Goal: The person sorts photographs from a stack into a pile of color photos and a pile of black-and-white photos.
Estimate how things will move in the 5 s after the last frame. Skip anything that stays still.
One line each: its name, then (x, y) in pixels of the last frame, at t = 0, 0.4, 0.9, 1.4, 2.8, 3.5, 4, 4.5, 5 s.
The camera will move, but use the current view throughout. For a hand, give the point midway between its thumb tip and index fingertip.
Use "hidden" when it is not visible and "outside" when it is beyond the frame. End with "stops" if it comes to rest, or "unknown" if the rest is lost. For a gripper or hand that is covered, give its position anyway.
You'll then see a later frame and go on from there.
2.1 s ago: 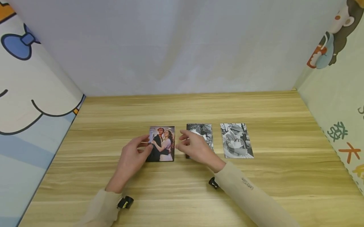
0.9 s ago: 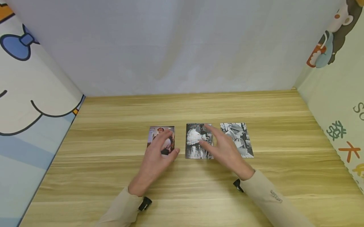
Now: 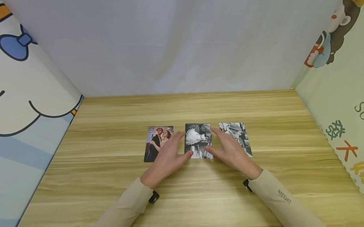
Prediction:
black-and-white photo of a white dress: (198, 141) (198, 141) (199, 140) (198, 141) (200, 137) (206, 132) (213, 132) (222, 131) (229, 132)
left hand: (186, 140) (187, 141) (189, 141) (190, 143) (185, 139) (189, 136) (197, 137) (205, 136) (212, 137)
right hand: (205, 136) (206, 137) (205, 138) (205, 138) (210, 135) (218, 130) (223, 132) (231, 132) (238, 132)

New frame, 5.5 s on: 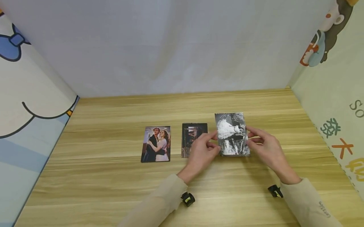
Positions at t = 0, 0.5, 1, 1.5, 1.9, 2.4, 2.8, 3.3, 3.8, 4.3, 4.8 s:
left hand: (215, 139) (216, 140) (216, 140) (216, 140) (216, 141) (216, 142) (216, 142) (218, 141) (216, 136) (206, 133) (195, 135)

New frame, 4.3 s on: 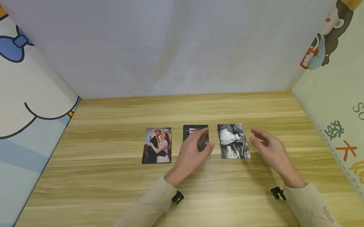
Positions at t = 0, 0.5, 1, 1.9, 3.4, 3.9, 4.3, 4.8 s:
left hand: (206, 135) (195, 136) (188, 137) (185, 139) (187, 140) (186, 138) (182, 138) (182, 137)
right hand: (245, 132) (236, 132) (227, 134) (212, 135) (203, 138) (205, 135) stops

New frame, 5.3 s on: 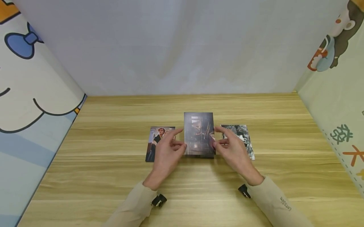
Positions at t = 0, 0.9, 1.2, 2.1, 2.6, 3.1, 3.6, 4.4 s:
dark reddish color photo: (199, 134) (191, 130) (188, 130) (178, 131) (170, 133) (166, 135) (163, 135) (159, 136)
left hand: (182, 136) (173, 134) (170, 135) (161, 134) (154, 135) (150, 136) (147, 135) (144, 135)
right hand: (211, 135) (203, 133) (200, 133) (191, 133) (183, 135) (179, 135) (175, 135) (171, 135)

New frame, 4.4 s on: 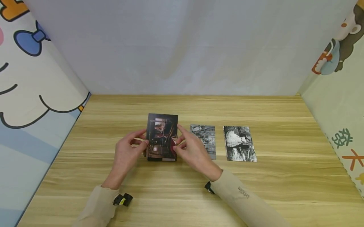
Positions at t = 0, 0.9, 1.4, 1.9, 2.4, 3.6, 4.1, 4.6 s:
dark reddish color photo: (162, 136) (162, 137) (162, 137) (162, 138) (163, 139) (164, 142) stops
left hand: (147, 134) (147, 134) (147, 134) (148, 135) (149, 136) (151, 139) stops

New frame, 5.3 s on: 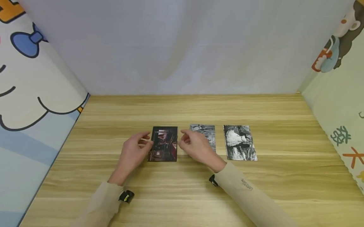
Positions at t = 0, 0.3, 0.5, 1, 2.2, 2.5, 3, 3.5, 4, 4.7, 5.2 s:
gray black-and-white group photo: (202, 141) (202, 141) (202, 141) (202, 141) (202, 141) (202, 141) (201, 141) (201, 140) (203, 138) (206, 137) (213, 135)
left hand: (151, 135) (157, 134) (161, 133) (175, 138) (191, 143) (191, 143) unknown
right hand: (177, 135) (180, 133) (183, 131) (195, 133) (207, 139) (207, 140) (210, 135) (211, 132) (213, 131) (216, 131) (223, 129)

